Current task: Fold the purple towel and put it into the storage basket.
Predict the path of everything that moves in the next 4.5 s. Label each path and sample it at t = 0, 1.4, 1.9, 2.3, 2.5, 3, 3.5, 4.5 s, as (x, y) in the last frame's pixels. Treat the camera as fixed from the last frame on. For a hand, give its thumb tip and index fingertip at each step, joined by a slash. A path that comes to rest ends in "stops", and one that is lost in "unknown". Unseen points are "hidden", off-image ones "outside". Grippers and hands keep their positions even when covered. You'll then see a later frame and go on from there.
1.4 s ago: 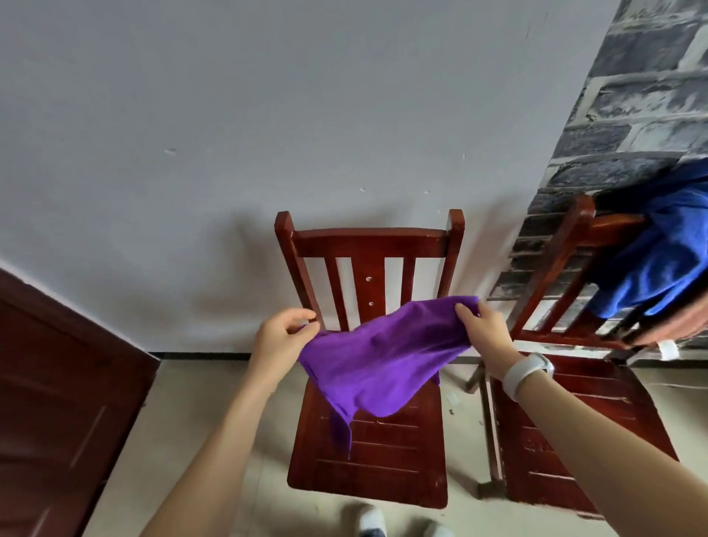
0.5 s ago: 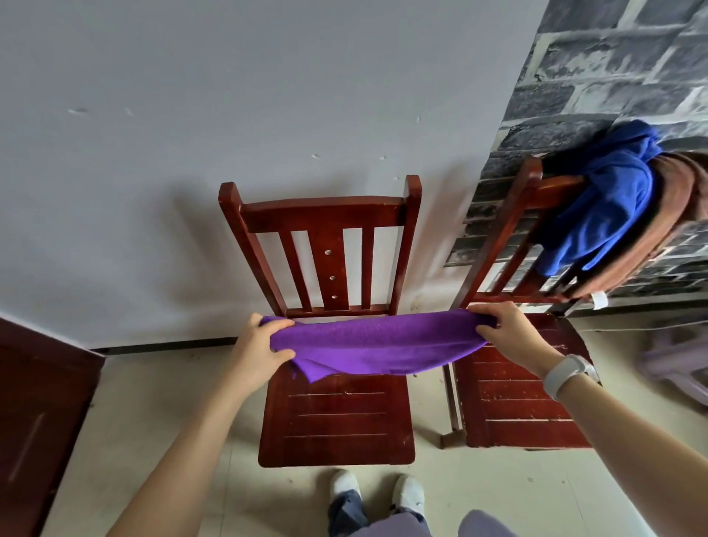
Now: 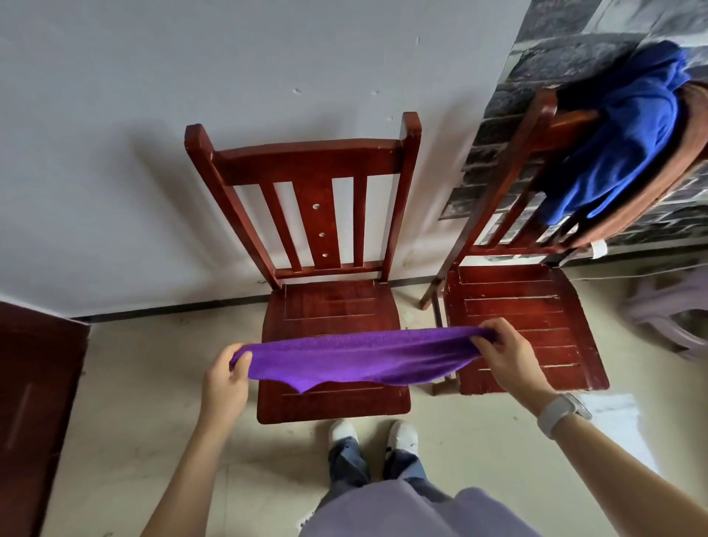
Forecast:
purple towel: (363, 358) (336, 341) (336, 344) (336, 347) (336, 347) (337, 347) (337, 342) (360, 354)
left hand: (246, 353)/(248, 345) (287, 403)/(280, 409) (273, 416)/(272, 416) (282, 423)/(283, 424) (279, 424)/(281, 423) (275, 423)/(277, 422) (257, 384)/(258, 378) (247, 352)/(248, 340)
right hand: (474, 339)/(474, 334) (411, 392)/(414, 392) (413, 396)/(413, 394) (410, 406)/(410, 407) (408, 403)/(409, 404) (412, 405)/(411, 410) (428, 367)/(422, 360) (474, 322)/(464, 312)

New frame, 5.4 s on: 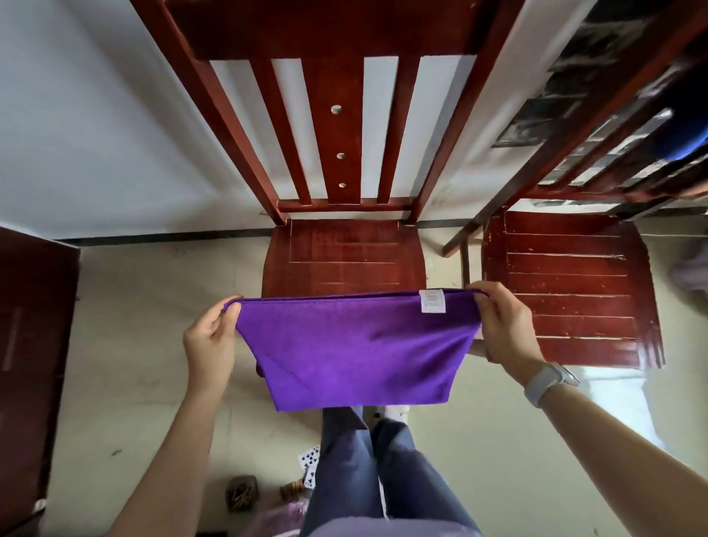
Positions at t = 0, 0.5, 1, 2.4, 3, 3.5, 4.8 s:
purple towel: (358, 349) (342, 296) (341, 290) (349, 323) stops
left hand: (234, 307)/(238, 295) (262, 231)/(265, 229) (257, 246)/(260, 245) (276, 372)/(277, 375) (331, 324)/(319, 297) (304, 310)/(286, 289) (319, 337)/(315, 321)
right hand: (476, 293)/(464, 288) (430, 226)/(424, 222) (425, 237)/(423, 234) (436, 362)/(429, 359) (366, 322)/(366, 296) (396, 302)/(398, 279) (405, 300)/(408, 296)

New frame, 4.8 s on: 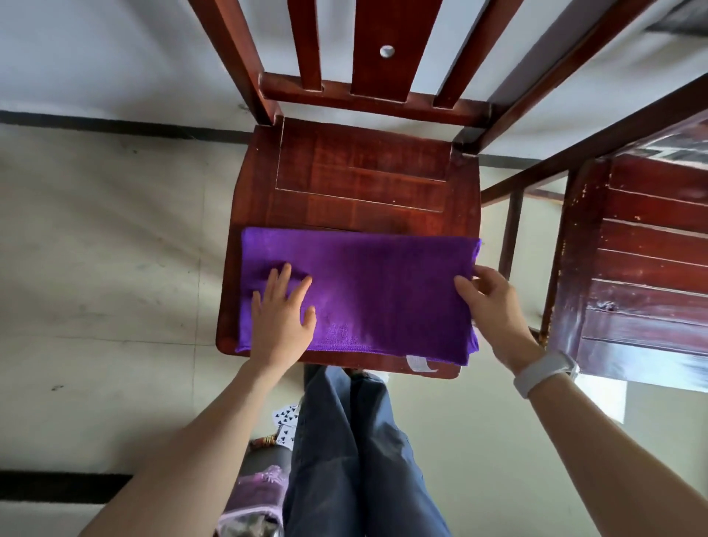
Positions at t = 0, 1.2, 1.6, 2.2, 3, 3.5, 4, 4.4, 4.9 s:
purple towel: (360, 293) (304, 289) (300, 290) (300, 290) (300, 291) (346, 276) (353, 286) (489, 385) outside
left hand: (311, 310)/(307, 284) (235, 323)/(242, 321) (229, 326)/(229, 318) (274, 315)/(265, 274) (280, 231)/(276, 218) (294, 253)/(281, 244) (308, 258)/(310, 244) (466, 351)/(479, 318) outside
right hand: (454, 276)/(456, 269) (278, 230)/(282, 218) (309, 258)/(290, 232) (321, 303)/(305, 268) (333, 329)/(353, 325) (396, 281)/(409, 283) (403, 298)/(406, 287) (576, 423)/(585, 390) outside

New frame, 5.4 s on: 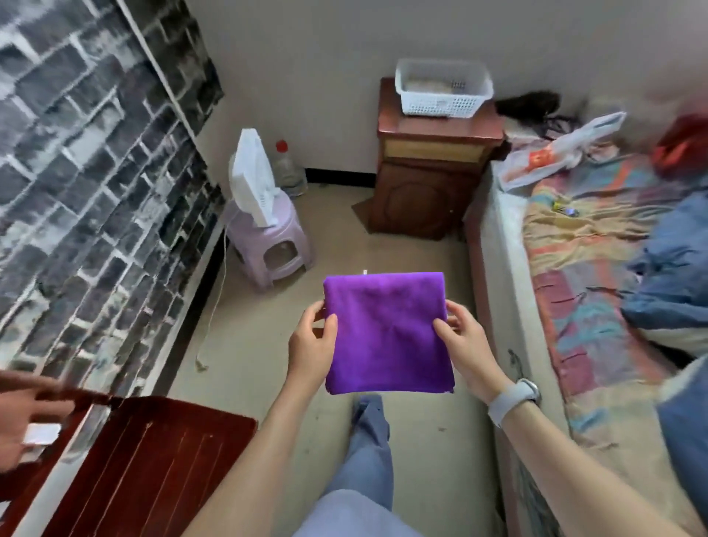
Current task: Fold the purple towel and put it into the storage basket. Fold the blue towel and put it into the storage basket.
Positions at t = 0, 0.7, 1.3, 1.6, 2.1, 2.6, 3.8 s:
purple towel: (387, 332) (441, 128) (445, 68) (431, 87) (428, 97) (428, 97) hidden
left hand: (332, 315)/(330, 302) (406, 105)/(406, 102) (419, 51)/(417, 48) (410, 67)/(405, 63) (424, 77)/(416, 74) (424, 82)/(418, 74) (341, 228)/(321, 240)
right hand: (435, 320)/(434, 301) (475, 114)/(475, 105) (471, 52)/(469, 51) (454, 77)/(451, 78) (438, 87)/(438, 84) (438, 86)/(437, 81) (348, 185)/(337, 197)

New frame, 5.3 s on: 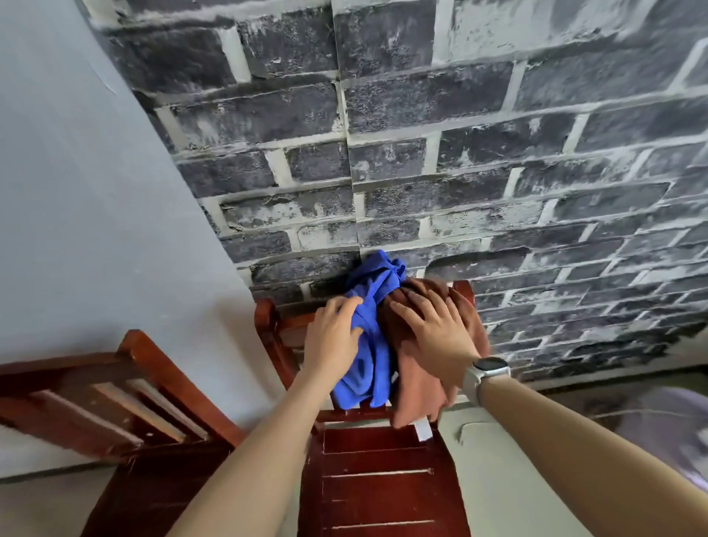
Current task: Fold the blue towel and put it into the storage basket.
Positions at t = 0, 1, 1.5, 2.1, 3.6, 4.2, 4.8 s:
blue towel: (368, 330) (290, 443) (305, 368) outside outside (377, 527) outside
left hand: (355, 324)/(356, 294) (251, 498)/(277, 469) (234, 422)/(252, 428) outside outside/(286, 533) outside outside
right hand: (403, 339)/(390, 298) (318, 386)/(310, 395) (296, 353)/(285, 350) outside outside/(489, 533) outside outside

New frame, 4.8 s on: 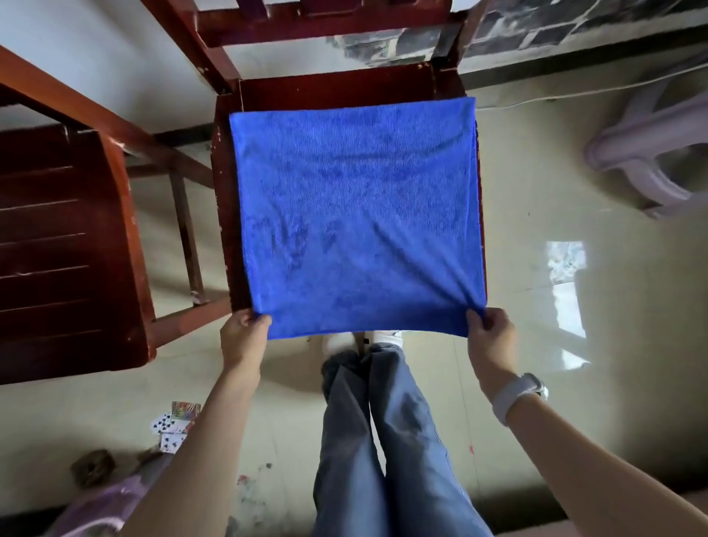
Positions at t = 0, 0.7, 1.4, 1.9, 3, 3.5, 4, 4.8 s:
blue towel: (363, 219) (367, 221) (369, 240) (369, 242) (359, 177) (351, 182) (350, 204) (347, 205)
left hand: (265, 317)/(268, 320) (287, 318)/(273, 338) (254, 299)/(273, 303) (294, 341)/(295, 339) (184, 120)/(182, 133) (230, 229)/(227, 242) (257, 292)/(259, 298) (231, 307)/(228, 312)
right hand: (472, 312)/(470, 317) (475, 312)/(474, 319) (509, 306)/(514, 315) (496, 301)/(495, 311) (567, 114)/(579, 117) (496, 233)/(495, 236) (463, 277)/(462, 278) (489, 284)/(490, 288)

